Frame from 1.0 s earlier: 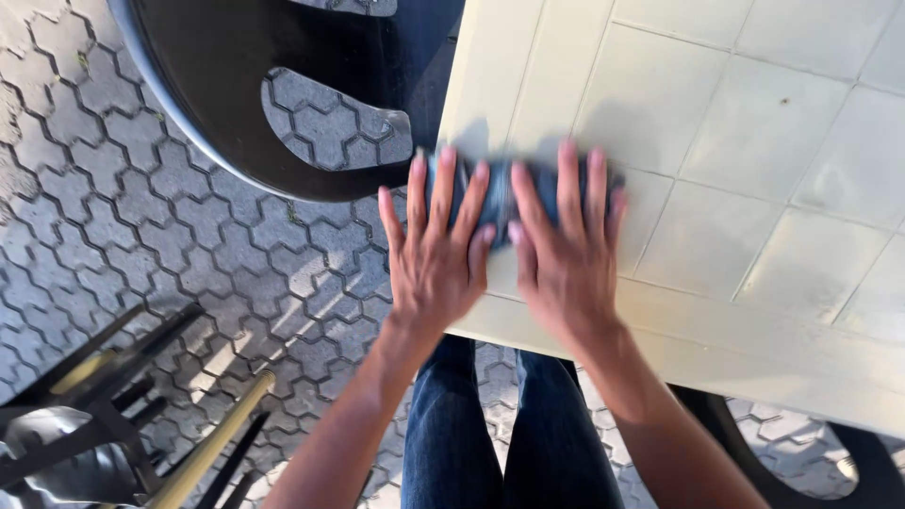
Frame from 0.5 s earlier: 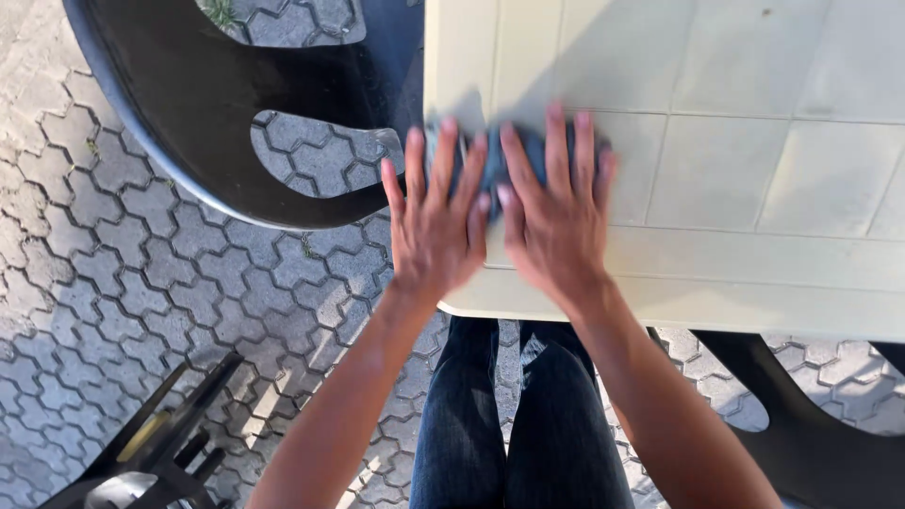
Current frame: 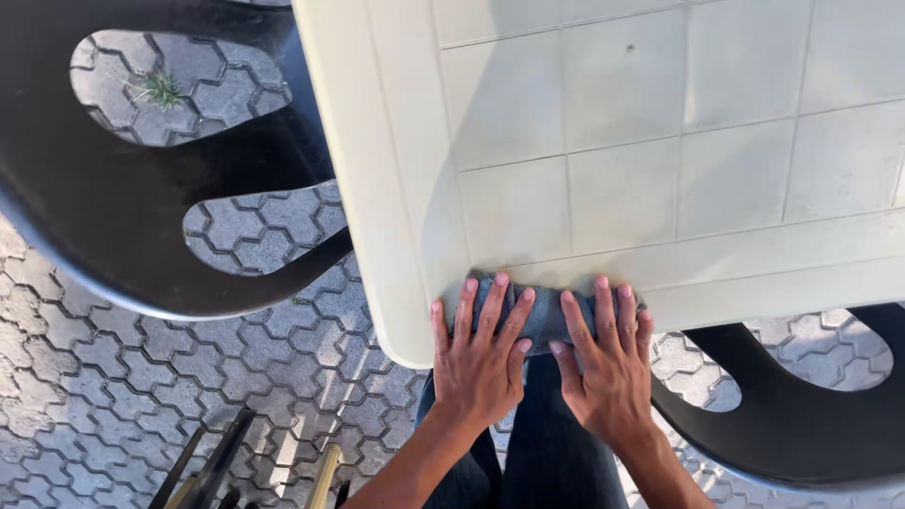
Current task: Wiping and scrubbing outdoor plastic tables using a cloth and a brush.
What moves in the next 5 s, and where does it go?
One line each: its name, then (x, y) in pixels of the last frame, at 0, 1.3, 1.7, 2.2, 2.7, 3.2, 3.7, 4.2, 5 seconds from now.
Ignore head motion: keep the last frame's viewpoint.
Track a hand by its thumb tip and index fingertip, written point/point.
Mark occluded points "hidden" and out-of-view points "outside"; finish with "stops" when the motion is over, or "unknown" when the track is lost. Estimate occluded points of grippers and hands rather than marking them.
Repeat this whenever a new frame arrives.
blue-gray cloth: (546, 314) (667, 294) (727, 219) (886, 151) outside outside outside outside outside
left hand: (524, 338)/(527, 289) (647, 314)/(665, 262) (698, 246)/(714, 189) (854, 193)/(863, 134) (894, 244)/outside outside outside outside outside
right hand: (557, 341)/(567, 291) (673, 325)/(695, 274) (734, 248)/(759, 194) (879, 186)/outside outside outside outside outside outside

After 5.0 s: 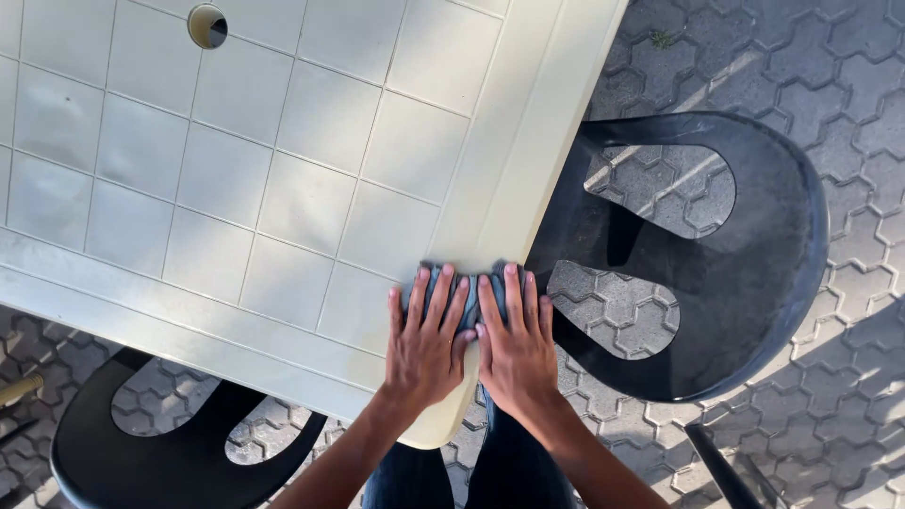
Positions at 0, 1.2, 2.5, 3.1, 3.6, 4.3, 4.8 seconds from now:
blue-gray cloth: (474, 301) outside outside outside outside outside outside
left hand: (471, 324)/(463, 274) (430, 151)/(375, 124) (456, 76)/(393, 120) (453, 65)/(392, 113) outside outside outside
right hand: (485, 318)/(488, 271) (451, 47)/outside (572, 23)/(521, 17) outside outside outside outside

